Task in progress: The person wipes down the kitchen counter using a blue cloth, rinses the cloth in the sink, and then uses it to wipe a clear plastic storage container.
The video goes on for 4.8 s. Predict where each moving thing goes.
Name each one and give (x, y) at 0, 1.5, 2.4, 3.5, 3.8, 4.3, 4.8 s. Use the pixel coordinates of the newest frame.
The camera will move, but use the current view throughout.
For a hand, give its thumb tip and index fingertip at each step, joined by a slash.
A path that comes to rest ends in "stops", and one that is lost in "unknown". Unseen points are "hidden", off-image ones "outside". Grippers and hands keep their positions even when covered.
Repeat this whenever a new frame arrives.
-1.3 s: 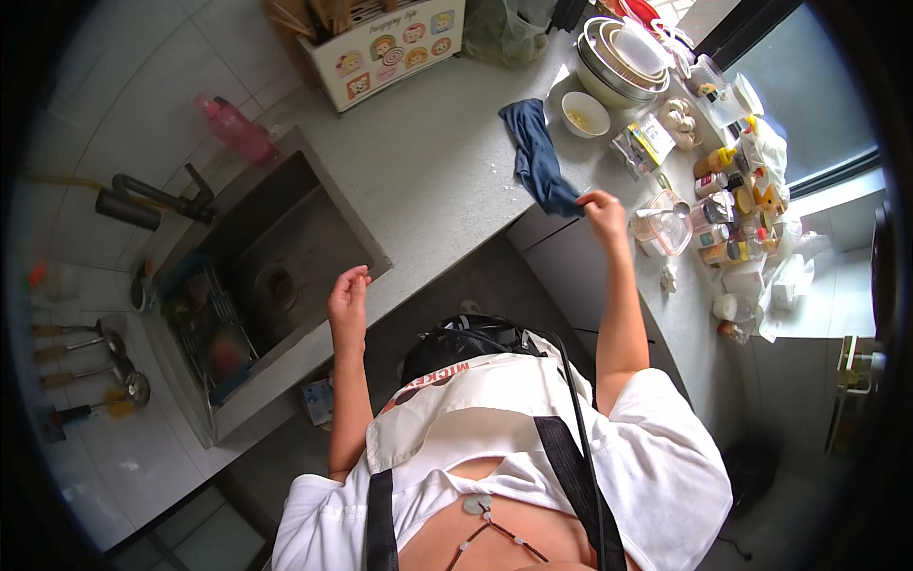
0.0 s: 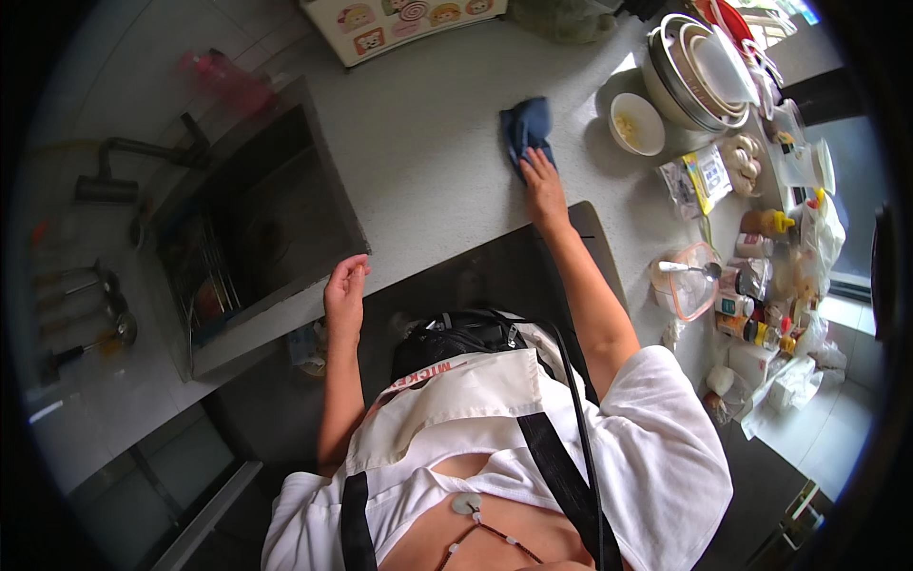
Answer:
blue cloth: (526, 133) (256, 321) (517, 143) (335, 256) (253, 322) (213, 329) (292, 290)
left hand: (359, 267)/(365, 258) (252, 388)/(254, 378) (310, 264)/(315, 256) (262, 366)/(263, 358) (252, 390)/(253, 382) (247, 407)/(248, 399) (244, 353)/(247, 345)
right hand: (534, 183)/(524, 162) (264, 304)/(246, 291) (508, 144)/(504, 116) (368, 282)/(345, 281) (287, 334)/(268, 340) (237, 341)/(225, 346) (321, 292)/(304, 288)

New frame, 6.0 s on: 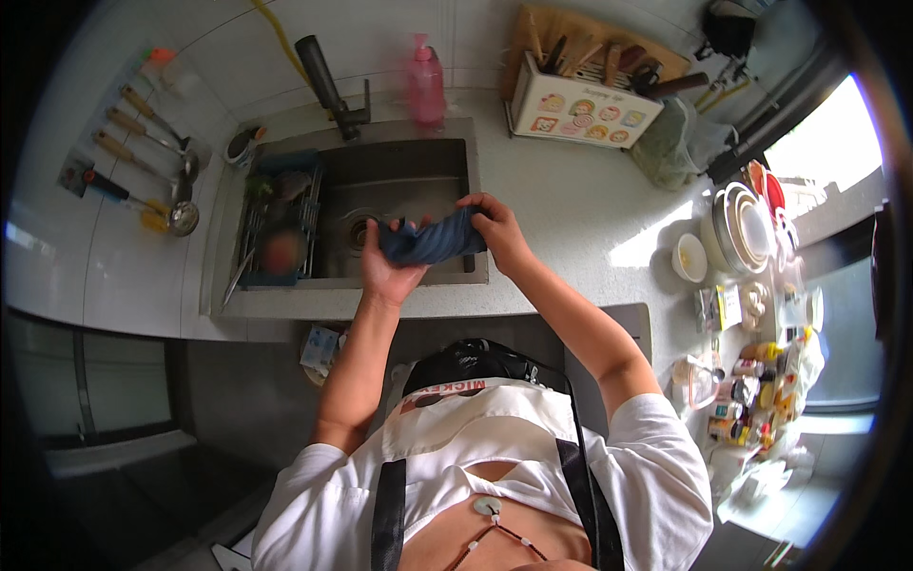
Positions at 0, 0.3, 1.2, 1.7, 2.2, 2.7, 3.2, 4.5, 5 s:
blue cloth: (432, 240) (417, 248) (353, 229) (359, 214) (389, 204) (377, 200) (380, 209) (639, 476) (636, 515)
left hand: (381, 224)/(396, 210) (402, 251)/(417, 222) (364, 218)/(373, 227) (366, 225)/(374, 223) (376, 195)/(378, 190) (372, 185)/(373, 180) (364, 188)/(374, 178) (647, 430)/(641, 437) (661, 464)/(653, 469)
right hand: (471, 221)/(458, 207) (434, 219)/(415, 206) (388, 213)/(361, 192) (382, 196)/(374, 189) (384, 214)/(392, 207) (362, 214)/(373, 215) (374, 221)/(387, 217) (649, 507)/(646, 496) (648, 544)/(648, 539)

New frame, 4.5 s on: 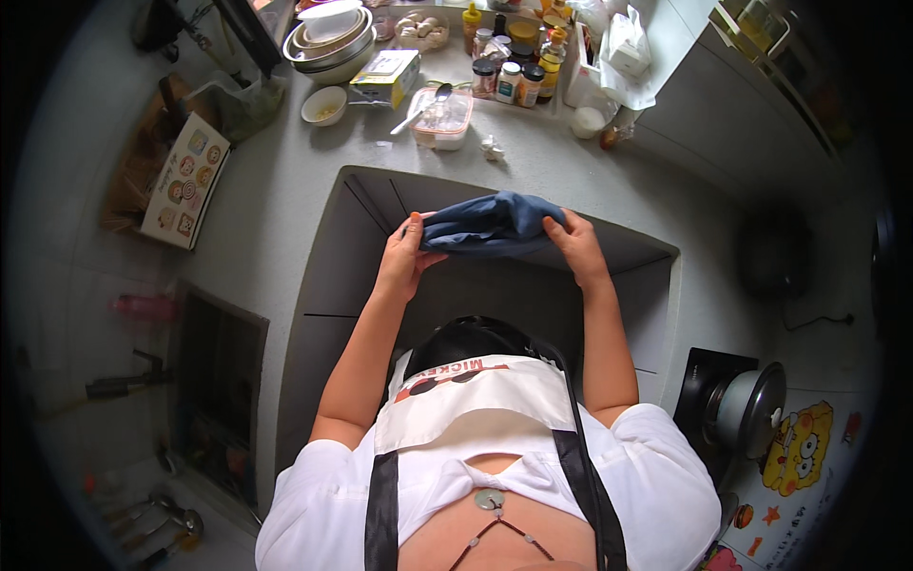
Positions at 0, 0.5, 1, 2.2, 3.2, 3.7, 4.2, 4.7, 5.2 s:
blue cloth: (489, 226) (572, 230) (604, 172) (496, 177) (319, 179) (255, 196) (270, 293) (274, 398) (268, 451)
crumpled white tissue: (492, 147) (492, 147) (497, 148) (395, 218) (265, 274) (252, 328) (263, 401) (299, 505) (329, 516)
left hand: (415, 213)/(436, 216) (504, 188)/(515, 196) (501, 165)/(501, 146) (404, 222)/(397, 216) (274, 277)/(266, 273) (262, 328)/(253, 328) (272, 398)/(264, 401) (305, 500)/(299, 504) (333, 513)/(328, 516)
right hand: (545, 217)/(538, 216) (633, 217)/(627, 215) (642, 156)/(637, 155) (481, 203)/(462, 187) (317, 187)/(303, 180) (245, 219)/(235, 206) (286, 323)/(263, 327) (297, 418)/(273, 429) (290, 462)/(270, 476)

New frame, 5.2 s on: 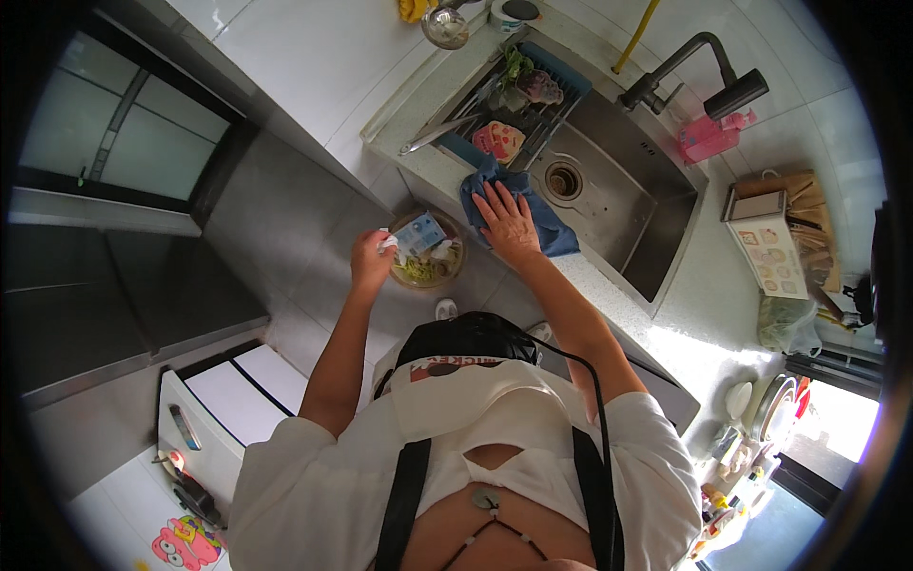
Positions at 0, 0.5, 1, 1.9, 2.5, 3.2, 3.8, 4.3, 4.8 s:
blue cloth: (514, 213) (532, 227) (684, 319) (695, 188) (670, 160) (618, 144) (571, 63) (631, 164) (683, 324)
left hand: (392, 247)/(387, 235) (407, 242)/(404, 230) (498, 224)/(503, 218) (574, 235)/(575, 230) (549, 210)/(551, 206) (513, 206)/(515, 201) (497, 168)/(500, 154) (531, 174)/(535, 167) (590, 217)/(592, 214)
right hand: (485, 231)/(477, 196) (516, 248)/(503, 221) (685, 338)/(697, 322) (686, 183)/(689, 170) (687, 162)/(692, 155) (634, 134)/(630, 119) (575, 96)/(570, 72) (652, 185)/(655, 167) (705, 336)/(717, 337)

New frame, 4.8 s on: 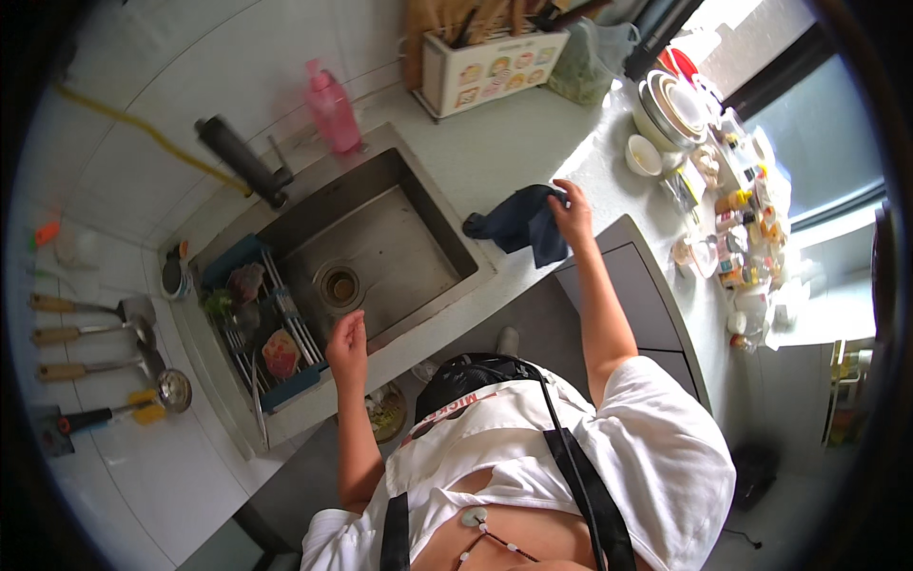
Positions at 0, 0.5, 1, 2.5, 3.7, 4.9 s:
blue cloth: (521, 223) (508, 238) (587, 200) (705, 297) stops
silver and yellow wet wipes pack: (683, 187) (683, 187) (683, 187) (683, 187) (673, 183) (663, 193)
left hand: (360, 323)/(360, 314) (473, 292)/(473, 283) (538, 256)/(539, 251) (665, 238)/(663, 236) (648, 198)/(644, 197) (628, 214)/(625, 216)
right hand: (545, 201)/(554, 182) (510, 245)/(506, 230) (582, 204)/(590, 184) (721, 293)/(722, 283) (693, 283)/(685, 285) (695, 281)/(689, 283)

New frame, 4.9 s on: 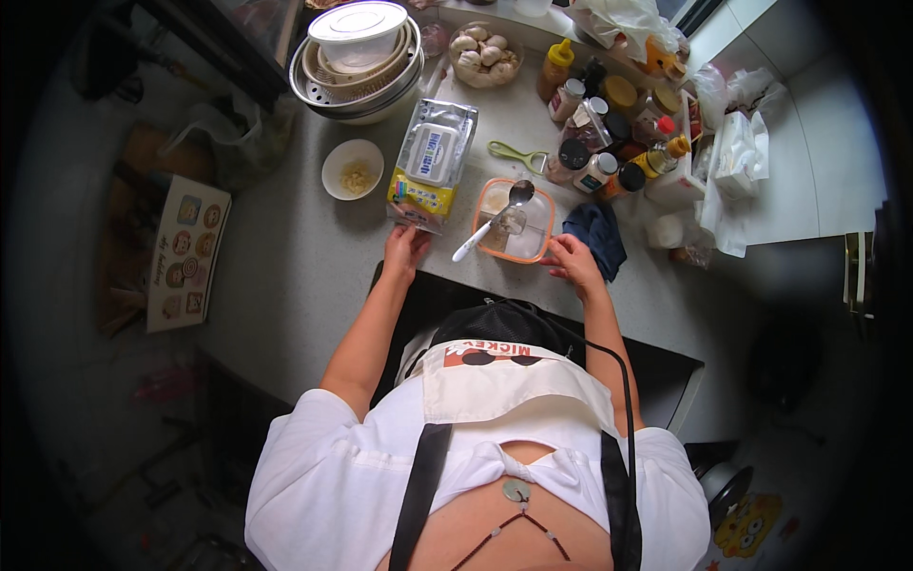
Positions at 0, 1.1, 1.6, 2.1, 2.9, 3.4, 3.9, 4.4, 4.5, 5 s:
left hand: (414, 223)/(416, 223) (405, 193)/(397, 198) (415, 200)/(407, 214) (418, 199)/(411, 213) (467, 222)/(472, 222) (474, 235)/(477, 232) (476, 250)/(475, 247) (466, 254)/(470, 255) (455, 248)/(461, 250) (460, 242)/(467, 244)

